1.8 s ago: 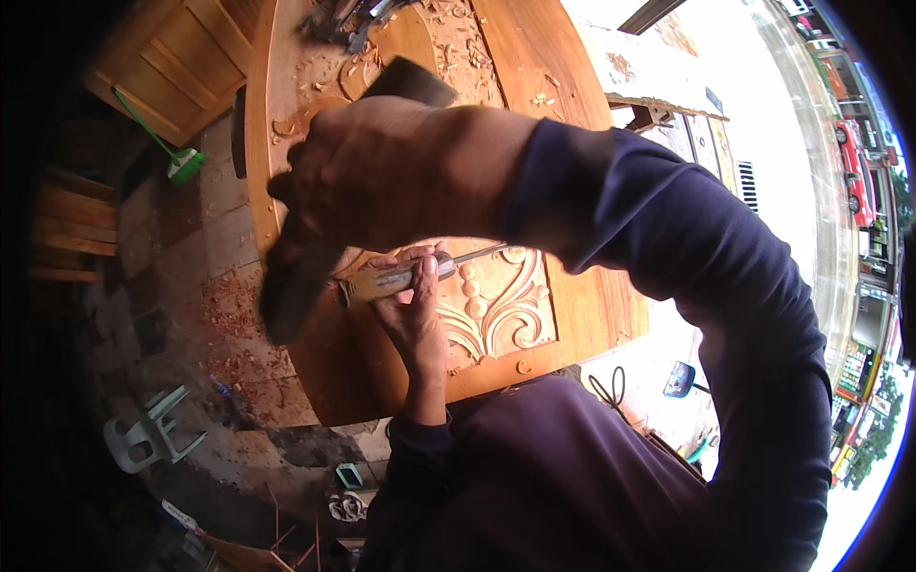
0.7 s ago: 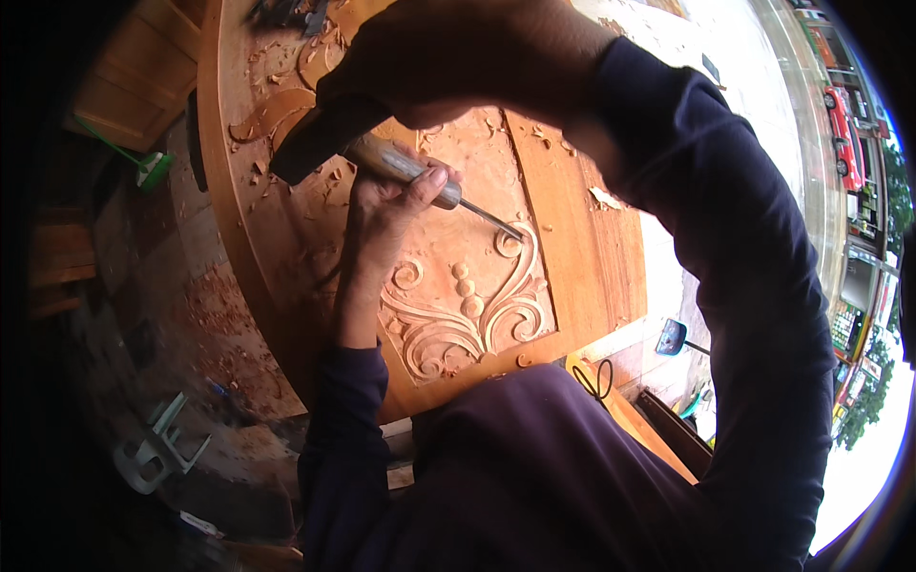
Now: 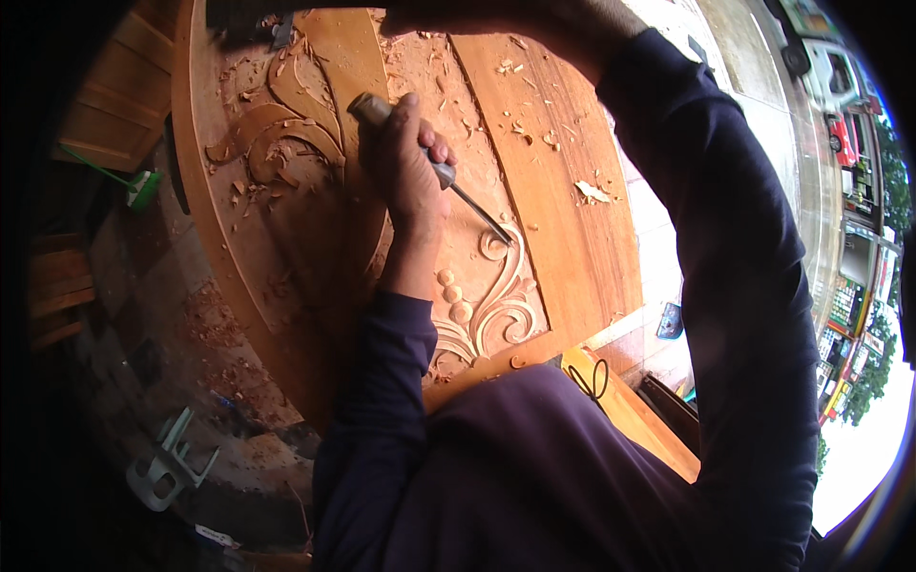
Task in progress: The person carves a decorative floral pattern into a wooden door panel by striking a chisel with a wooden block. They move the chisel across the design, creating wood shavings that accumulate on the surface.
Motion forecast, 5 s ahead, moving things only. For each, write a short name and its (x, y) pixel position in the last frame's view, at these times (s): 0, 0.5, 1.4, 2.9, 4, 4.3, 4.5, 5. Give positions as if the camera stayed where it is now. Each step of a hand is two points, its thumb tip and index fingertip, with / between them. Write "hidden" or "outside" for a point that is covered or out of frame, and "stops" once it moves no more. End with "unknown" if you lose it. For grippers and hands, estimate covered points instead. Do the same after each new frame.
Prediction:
dark wooden mallet block: (322, 6) (451, 25) (605, 71) (675, 130) (698, 162) (689, 160) (632, 150) (684, 167)
narrow gouge with round handle: (434, 167) (480, 153) (562, 174) (578, 205) (566, 218) (562, 222) (561, 227) (563, 233)
left hand: (412, 99)/(409, 126) (499, 86)/(477, 100) (617, 129)/(595, 135) (655, 176)/(633, 176) (639, 190)/(619, 191) (635, 194)/(616, 195) (635, 203)/(615, 198) (640, 210)/(619, 208)
right hand: (401, 15)/outside (533, 48)/outside (635, 119)/(645, 50) (660, 168)/(687, 124) (657, 173)/(686, 125) (653, 179)/(679, 135) (635, 200)/(652, 147) (648, 193)/(676, 146)

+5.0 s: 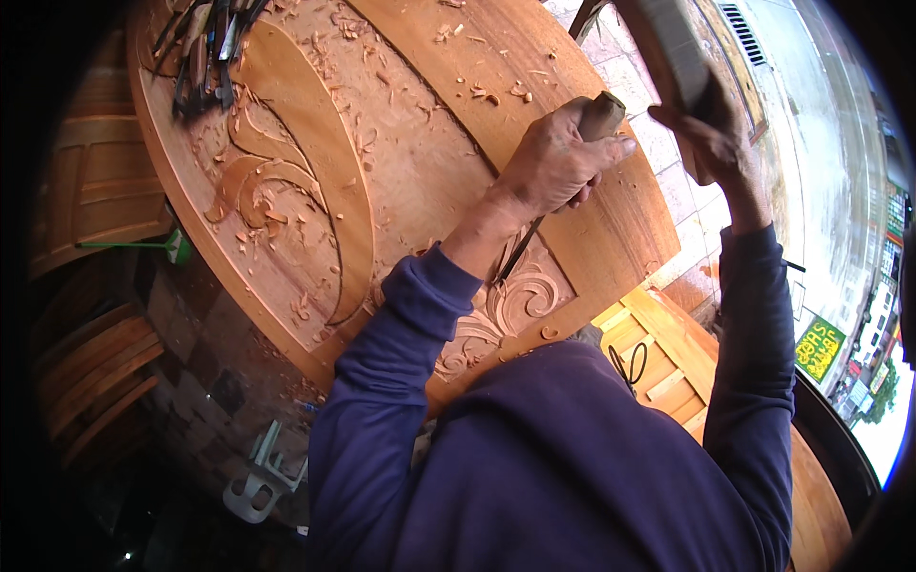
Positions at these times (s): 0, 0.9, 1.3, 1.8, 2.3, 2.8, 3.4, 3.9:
dark wooden mallet block: (684, 79) (681, 128) (685, 197) (628, 211) (382, 312) (427, 288) (309, 302) (299, 284)
narrow gouge with round handle: (554, 192) (441, 257) (458, 373) (456, 396) (369, 459) (328, 427) (275, 367) hidden
left hand: (636, 144)/(613, 147) (489, 213)/(475, 194) (469, 373)/(464, 332) (464, 399)/(458, 363) (386, 443)/(369, 432) (343, 408)/(327, 390) (289, 364)/(282, 355) (256, 350)/(253, 339)
right hand: (651, 119)/(669, 56) (658, 154)/(675, 106) (631, 234)/(663, 191) (584, 284)/(577, 251) (396, 382)/(395, 324) (415, 352)/(423, 320) (333, 357)/(328, 317) (320, 318)/(314, 297)

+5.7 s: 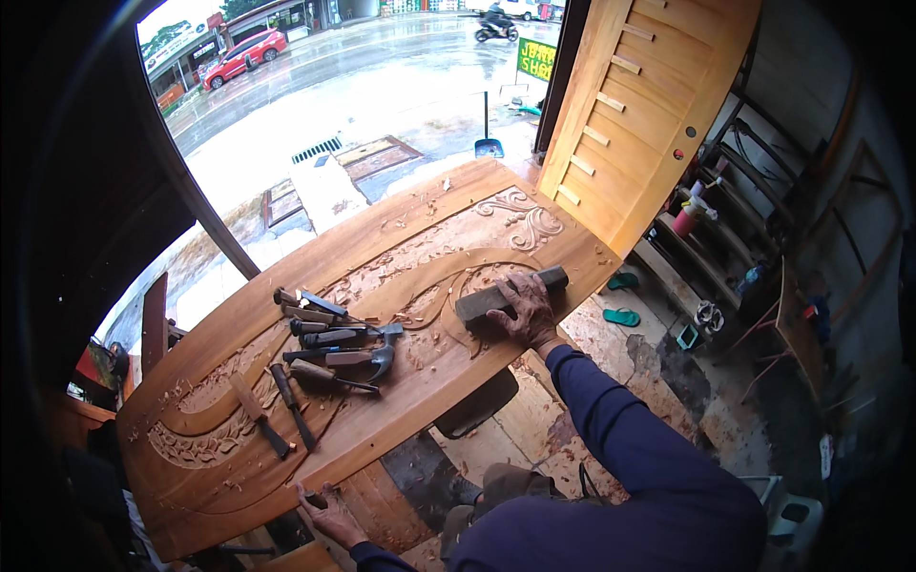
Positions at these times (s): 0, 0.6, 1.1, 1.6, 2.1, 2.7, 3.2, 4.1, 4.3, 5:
dark wooden mallet block: (510, 295) (511, 294) (512, 293) (515, 295) (515, 306) (512, 321) (587, 333) hidden hidden (645, 460)
narrow gouge with round handle: (321, 505) (322, 505) (329, 503) (330, 499) (324, 506) (259, 480) (228, 409) (247, 410) stops
left hand: (325, 485)/(297, 482) (329, 487)/(302, 483) (337, 482)/(306, 482) (336, 479)/(301, 478) (333, 490)/(302, 487) (260, 463)/(242, 467) (228, 398)/(211, 394) (297, 390)/(280, 376) (309, 394)/(285, 383) (246, 401)/(233, 400)
right hand: (489, 315)/(500, 279) (491, 314)/(503, 278) (499, 308)/(508, 273) (504, 307)/(512, 273) (496, 322)/(509, 288) (516, 339)/(504, 299) (581, 346)/(588, 339) (631, 464)/(623, 467) (625, 476)/(617, 482) (638, 454)/(631, 459)

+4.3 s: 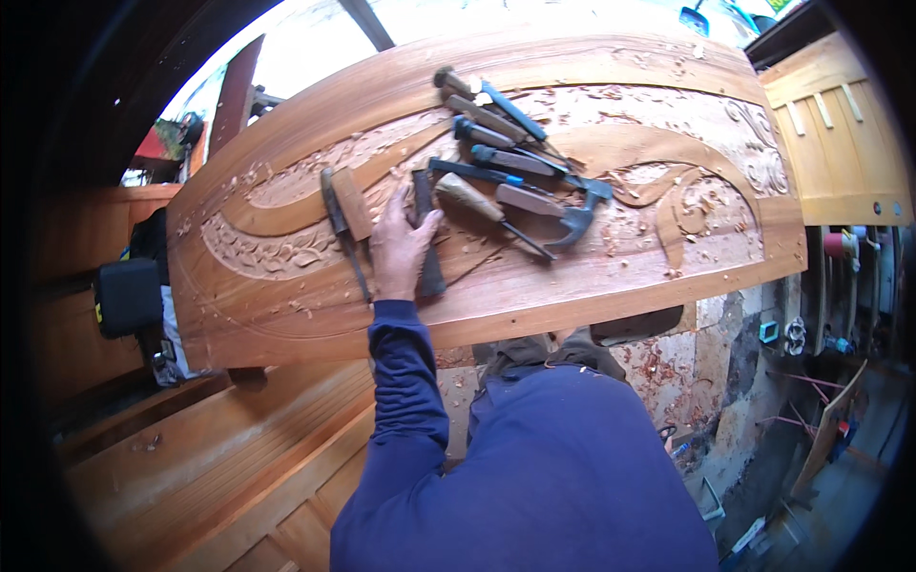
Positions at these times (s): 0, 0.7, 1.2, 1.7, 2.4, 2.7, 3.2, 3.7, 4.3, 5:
dark wooden mallet block: hidden (684, 422) (715, 400) (798, 340) (789, 212) (777, 206) (784, 151) (773, 105) (768, 143) (770, 180)
wide flat chisel with square wooden handle: (359, 222) (341, 220) (327, 214) (434, 228) (764, 231) (717, 258) (677, 265) (664, 218) (677, 258) (641, 207)
left hand: (438, 219)/(407, 193) (343, 208)/(325, 204) (338, 217)/(307, 220) (441, 214)/(402, 200) (755, 252)/(758, 210) (718, 260)/(670, 249) (668, 260)/(635, 269) (648, 214)/(617, 219) (668, 263)/(622, 266) (649, 208)/(594, 180)
right hand: (665, 426)/(655, 424) (685, 413)/(676, 411) (723, 383)/(716, 385) (794, 340)/(787, 337) (789, 230)/(779, 227) (781, 230)/(771, 219) (786, 191)/(775, 168) (777, 163)/(779, 87) (773, 189)/(760, 143) (775, 197)/(763, 190)

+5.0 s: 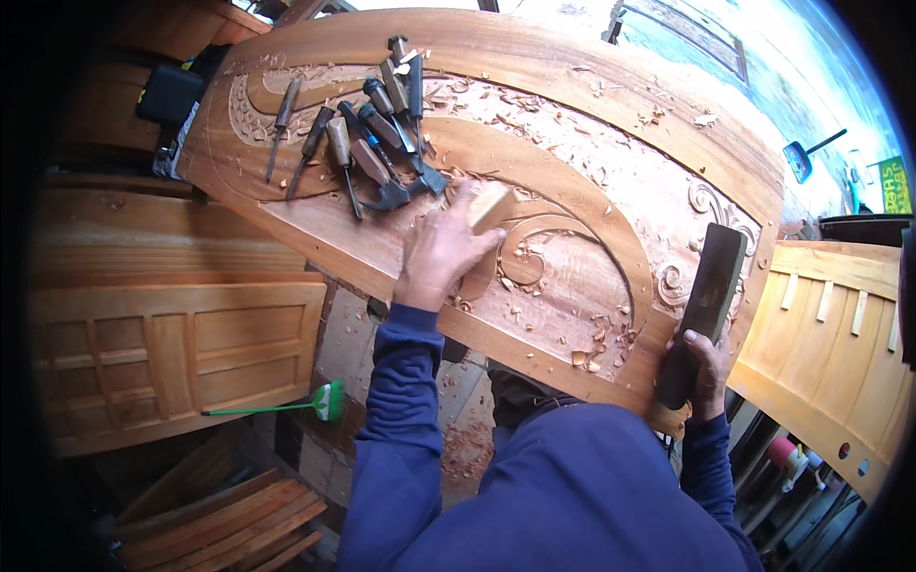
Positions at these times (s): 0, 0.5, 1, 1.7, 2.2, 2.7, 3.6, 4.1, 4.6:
dark wooden mallet block: (703, 312) (704, 316) (713, 323) (726, 340) (724, 333) (615, 447) (502, 472) (490, 446) (394, 371)
wide flat chisel with square wooden handle: (475, 222) (465, 272) (329, 233) (288, 138) (464, 283) (554, 325) (545, 313) (534, 290) (525, 278)
left hand: (501, 235)/(464, 179) (488, 280)/(437, 233) (324, 219)/(307, 208) (298, 128)/(276, 114) (501, 301)/(474, 260) (563, 363)/(586, 382) (537, 360)/(543, 353) (496, 323)/(526, 336) (489, 318)/(511, 321)
right hand: (691, 333)/(689, 319) (695, 336)/(692, 316) (704, 334)/(701, 321) (729, 346)/(717, 334) (715, 331)/(712, 328) (559, 433)/(569, 432) (473, 433)/(495, 445) (442, 412)/(483, 445) (407, 367)/(450, 391)

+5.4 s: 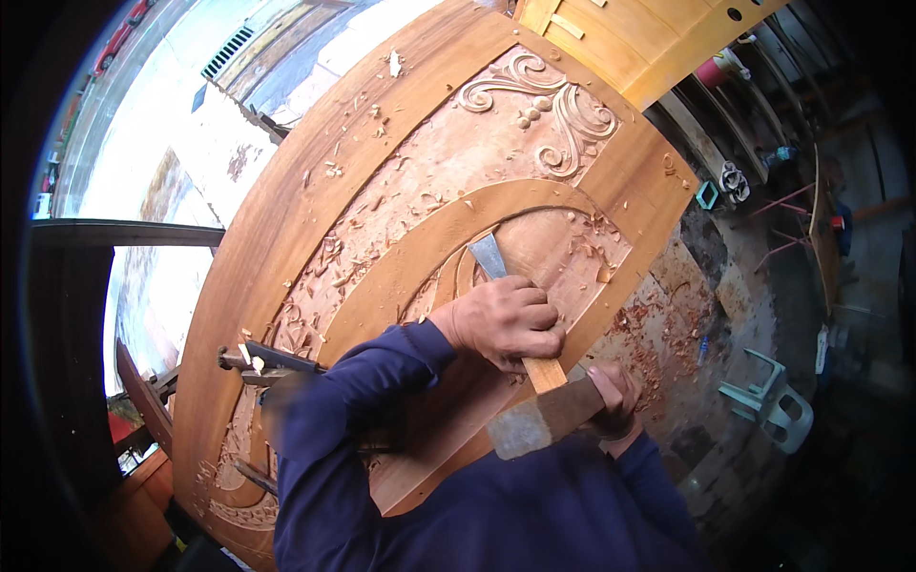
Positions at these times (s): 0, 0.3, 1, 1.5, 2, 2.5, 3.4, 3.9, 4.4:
dark wooden mallet block: (551, 416) (550, 404) (605, 406) (611, 429) (574, 404) (582, 400) (640, 457) (586, 390) (643, 265)
wide flat chisel with square wooden handle: (517, 312) (514, 310) (519, 329) (530, 311) (529, 303) (536, 295) (528, 302) (509, 305) (536, 409)
left hand: (546, 356)/(552, 338) (551, 349)/(547, 329) (560, 350)/(558, 339) (559, 349)/(567, 332) (553, 353)/(563, 329) (571, 329)/(567, 311) (565, 332)/(559, 316) (553, 311)/(540, 293) (580, 392)/(568, 383)
right hand: (557, 401)/(596, 374) (564, 401)/(602, 374) (568, 428)/(613, 385) (573, 426)/(622, 391) (561, 406)/(613, 376) (570, 396)/(614, 358) (573, 419)/(646, 387) (575, 401)/(616, 346) (619, 304)/(626, 285)

